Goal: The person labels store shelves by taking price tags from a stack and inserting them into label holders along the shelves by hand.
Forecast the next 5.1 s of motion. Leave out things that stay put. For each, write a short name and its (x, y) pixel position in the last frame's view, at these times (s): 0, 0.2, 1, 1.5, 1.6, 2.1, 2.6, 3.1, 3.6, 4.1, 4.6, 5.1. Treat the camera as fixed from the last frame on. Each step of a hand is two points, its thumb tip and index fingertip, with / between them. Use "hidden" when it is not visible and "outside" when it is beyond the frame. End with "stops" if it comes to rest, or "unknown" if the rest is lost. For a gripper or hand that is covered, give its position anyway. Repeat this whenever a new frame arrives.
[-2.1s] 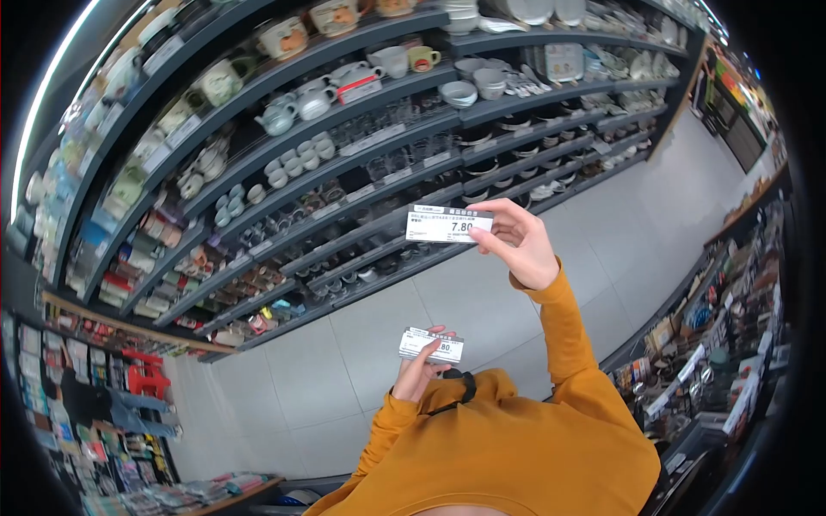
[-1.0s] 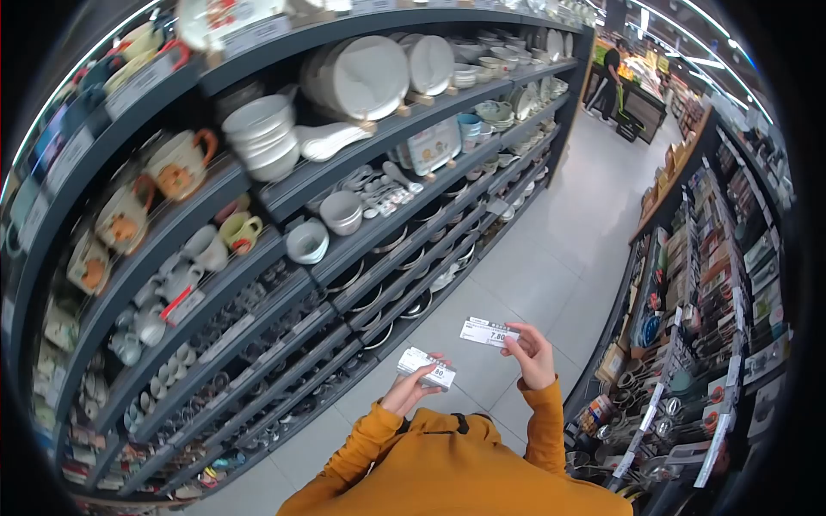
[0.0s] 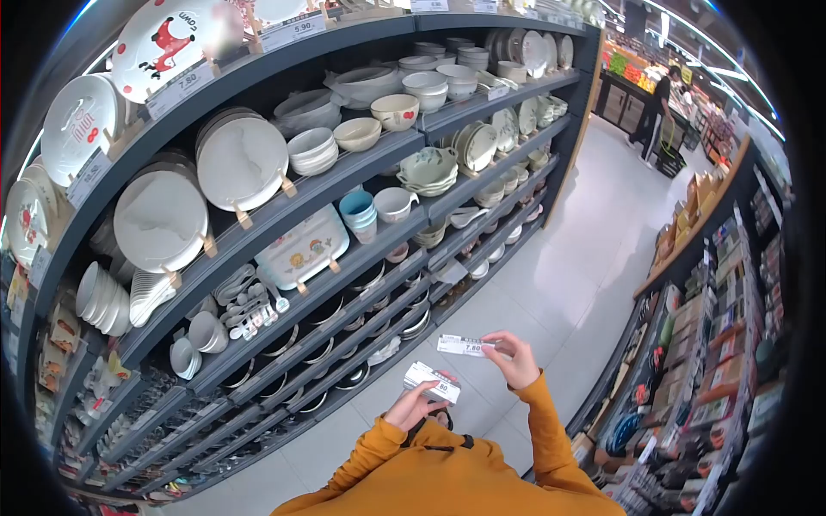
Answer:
stack of price tags: (432, 383) (438, 335) (506, 227) (507, 205) (504, 199) (509, 212) (458, 411) (393, 495) (326, 416) (307, 381) (402, 418) (552, 304)
7.80 price tag: (466, 346) (472, 282) (447, 99) (449, 110) stops
11.80 price tag: hidden hidden hidden (508, 205) (505, 198) (504, 204) (446, 382) (379, 476) (315, 394) (299, 362) (403, 366) (571, 274)
14.90 price tag: hidden hidden hidden hidden hidden hidden (462, 408) (396, 491) (329, 413) (308, 379) (403, 420) (553, 305)
left hand: (436, 383)/(447, 375) (443, 335)/(452, 326) (509, 222)/(505, 219) (513, 202)/(499, 196) (510, 195)/(492, 191) (514, 200)/(495, 196) (463, 405)/(446, 386) (389, 488)/(375, 468) (320, 407)/(313, 390) (304, 376)/(304, 359) (405, 417)/(412, 404) (554, 302)/(555, 294)
right hand: (487, 350)/(487, 340) (493, 283)/(493, 275) (464, 88)/(458, 87) (494, 114)/(495, 115) (505, 155)/(506, 156) (516, 190)/(517, 187) (467, 359)/(469, 354) (400, 455)/(400, 447) (340, 374)/(337, 365) (326, 352)/(327, 344) (430, 370)/(424, 353) (590, 279)/(588, 275)

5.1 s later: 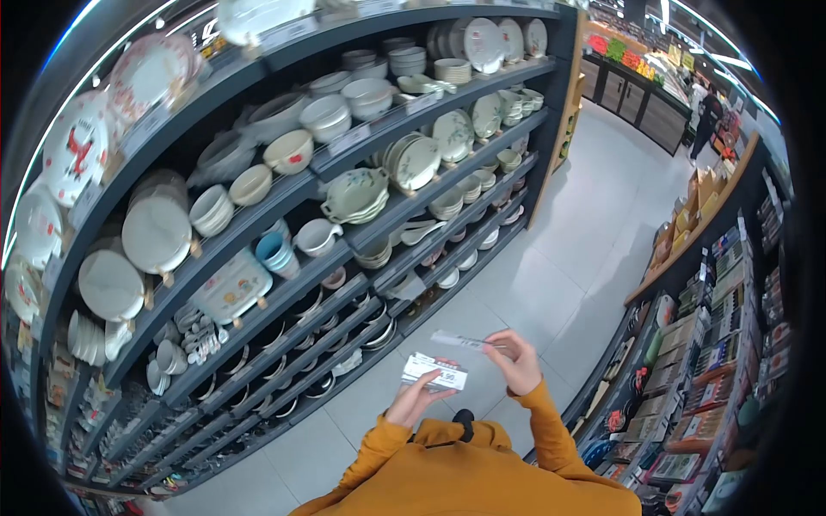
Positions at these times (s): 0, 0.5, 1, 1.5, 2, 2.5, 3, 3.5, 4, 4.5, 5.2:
stack of price tags: (435, 373) (531, 292) (519, 185) (540, 158) (555, 149) (558, 145) (561, 142) (560, 138) (556, 119) (557, 123) (557, 198)
11.80 price tag: (462, 342) (552, 289) (545, 172) (530, 117) (520, 118) stops
14.90 price tag: (436, 374) (541, 282) (525, 171) (546, 145) (560, 137) (562, 133) (565, 130) (564, 126) (560, 106) (560, 104) (568, 166)
left hand: (436, 373)/(444, 360) (534, 289)/(539, 286) (521, 182)/(523, 181) (542, 156)/(540, 156) (556, 146)/(552, 148) (558, 142)/(554, 144) (561, 139)/(557, 141) (561, 135)/(556, 137) (558, 117)/(548, 116) (557, 118)/(546, 119) (557, 188)/(544, 184)
right hand: (487, 350)/(487, 343) (571, 295)/(571, 290) (556, 174)/(555, 170) (537, 114)/(536, 113) (526, 112)/(524, 112) (529, 113)/(526, 114) (529, 113)/(525, 114) (529, 112)/(527, 112) (535, 110)/(535, 109) (559, 115)/(552, 110) (559, 170)/(548, 165)

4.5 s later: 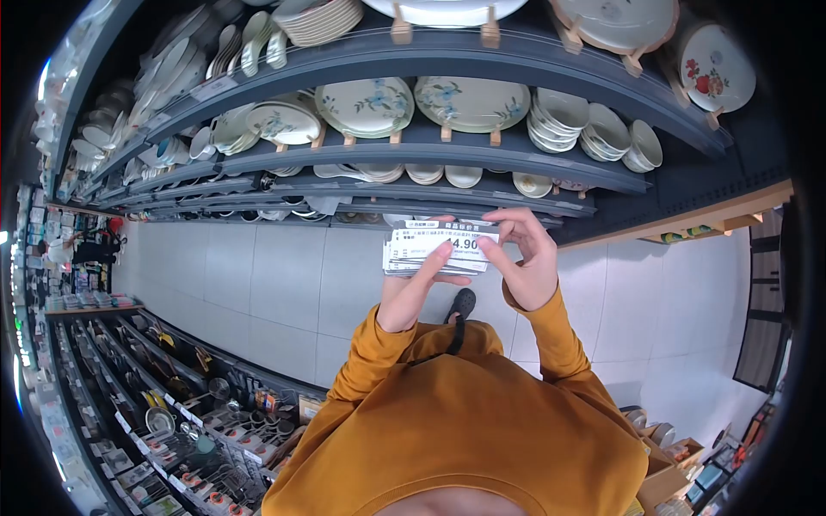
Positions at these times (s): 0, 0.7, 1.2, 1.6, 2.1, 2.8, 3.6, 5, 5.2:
stack of price tags: (434, 255) (202, 331) (199, 327) (245, 324) (391, 327) (484, 326) (483, 332) (425, 324) (388, 318)
14.90 price tag: (445, 241) (214, 312) (210, 309) (260, 314) (582, 146) (624, 54) (611, 70) stops
4.50 price tag: hidden hidden hidden (266, 313) (403, 312) (481, 307) (482, 305) (442, 286) (407, 279)
3.80 price tag: hidden hidden hidden hidden hidden hidden hidden (428, 322) (390, 316)
left hand: (444, 249)/(446, 220) (200, 327)/(204, 309) (195, 323)/(203, 309) (241, 324)/(252, 308) (388, 327)/(403, 305) (485, 327)/(489, 309) (489, 338)/(489, 299) (435, 325)/(433, 294) (396, 319)/(394, 290)
right hand: (481, 244)/(486, 217) (210, 322)/(205, 304) (203, 324)/(202, 311) (262, 338)/(269, 321) (625, 182)/(628, 161) (650, 64)/(640, 44) (566, 303)/(558, 281) (477, 305)/(479, 291) (432, 294)/(434, 280)

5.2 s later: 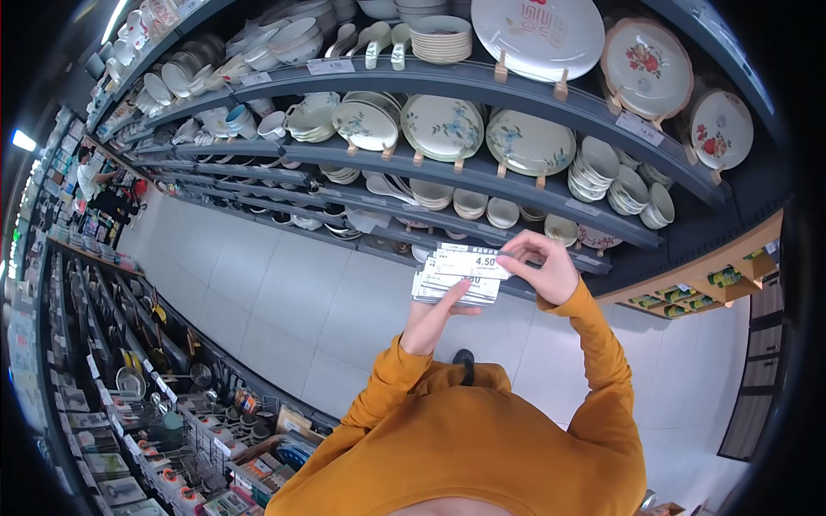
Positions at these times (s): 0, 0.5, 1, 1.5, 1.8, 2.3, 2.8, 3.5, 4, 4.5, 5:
stack of price tags: (456, 285) (330, 245) (282, 214) (316, 173) (305, 160) (245, 188) (182, 231) (161, 260) (149, 237) (151, 203) (145, 191)
4.50 price tag: (471, 262) (378, 155) (390, 43) (381, 63) (381, 64) (381, 64) (381, 64) (381, 64) (381, 64) hidden hidden
3.80 price tag: (458, 284) (340, 245) (292, 214) (325, 176) (314, 162) (255, 182) (191, 226) (169, 251) (156, 230) (158, 196) (149, 164)
1.80 price tag: hidden hidden hidden hidden hidden hidden hidden (163, 259) (156, 227) (153, 203) (145, 191)
left hand: (466, 285)/(464, 263) (333, 243)/(345, 225) (281, 208)/(296, 196) (315, 168)/(329, 159) (303, 156)/(317, 145) (244, 183)/(261, 170) (180, 229)/(191, 214) (159, 253)/(164, 250) (149, 231)/(152, 230) (151, 198)/(154, 197) (143, 189)/(149, 185)
right hand: (503, 263)/(503, 255) (389, 154)/(392, 149) (393, 39)/(397, 38) (386, 51)/(388, 49) (340, 93)/(343, 87) (255, 180)/(265, 182) (187, 223)/(194, 222) (162, 246)/(167, 243) (146, 225)/(150, 223) (150, 191)/(153, 189) (145, 162)/(148, 160)

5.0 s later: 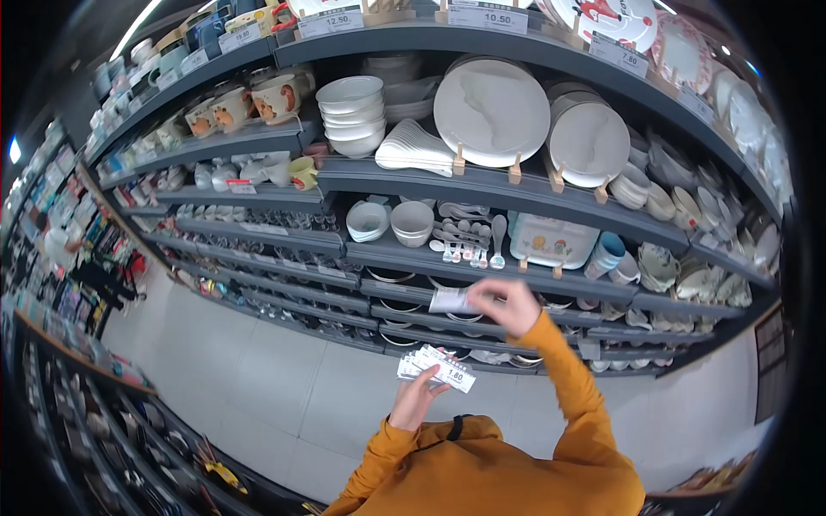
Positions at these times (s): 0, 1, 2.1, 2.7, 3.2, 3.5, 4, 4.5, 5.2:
stack of price tags: (434, 369) (320, 369) (317, 382) (233, 395) (233, 411) (230, 416) (225, 412) (203, 398) (187, 368)
3.80 price tag: (454, 301) (403, 155) (404, 167) stops
1.80 price tag: (444, 372) (329, 373) (334, 378) (251, 368) (188, 344) (180, 340) (177, 335) (216, 387) (198, 351)
left hand: (437, 368)/(441, 352) (319, 368)/(329, 357) (323, 378)/(327, 373) (229, 395)/(240, 384) (229, 412)/(244, 404) (226, 416)/(240, 407) (220, 411)/(235, 404) (205, 390)/(214, 391) (187, 356)/(196, 354)
right hand: (475, 301)/(473, 295) (412, 151)/(412, 147) (344, 389)/(351, 388) (250, 380)/(261, 381) (187, 357)/(199, 361) (181, 353)/(190, 354) (178, 353)/(187, 351) (216, 397)/(226, 398) (229, 365)/(229, 363)

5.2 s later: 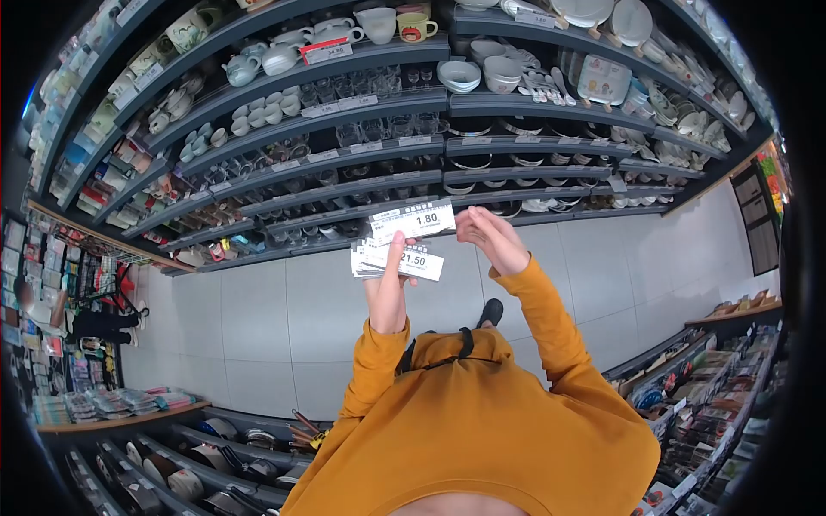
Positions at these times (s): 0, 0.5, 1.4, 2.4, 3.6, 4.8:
stack of price tags: (395, 261) (388, 239) (420, 175) (435, 168) (432, 174) (425, 168)
1.80 price tag: (413, 221) (406, 200) (434, 147) (447, 77) (431, 84) (422, 85)
left hand: (396, 237)/(402, 231) (391, 217)/(396, 211) (426, 156)/(426, 157) (437, 152)/(436, 157) (432, 160)/(432, 163) (424, 153)/(425, 158)
right hand: (473, 212)/(454, 219) (444, 207)/(438, 209) (464, 148)/(458, 149) (463, 77)/(464, 76) (450, 81)/(450, 79) (443, 81)/(441, 80)

